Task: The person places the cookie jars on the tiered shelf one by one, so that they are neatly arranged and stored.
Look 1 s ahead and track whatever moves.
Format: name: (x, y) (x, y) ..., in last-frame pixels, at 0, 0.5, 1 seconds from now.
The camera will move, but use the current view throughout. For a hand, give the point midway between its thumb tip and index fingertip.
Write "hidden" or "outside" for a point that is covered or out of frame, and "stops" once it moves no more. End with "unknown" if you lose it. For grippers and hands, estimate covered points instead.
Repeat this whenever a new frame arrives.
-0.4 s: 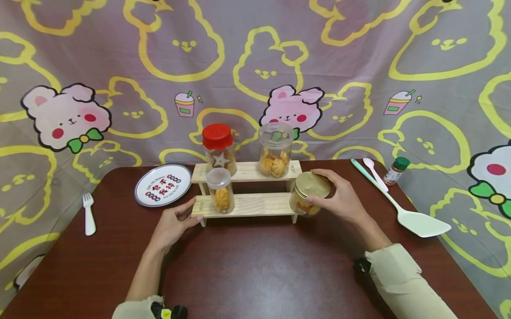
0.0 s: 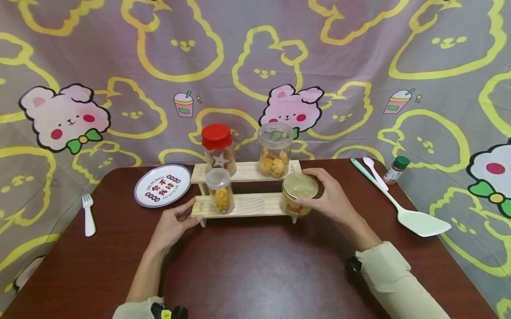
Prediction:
cookie jar with gold lid: (298, 194) (291, 193) (280, 194)
right hand: (299, 187) (292, 187) (280, 187)

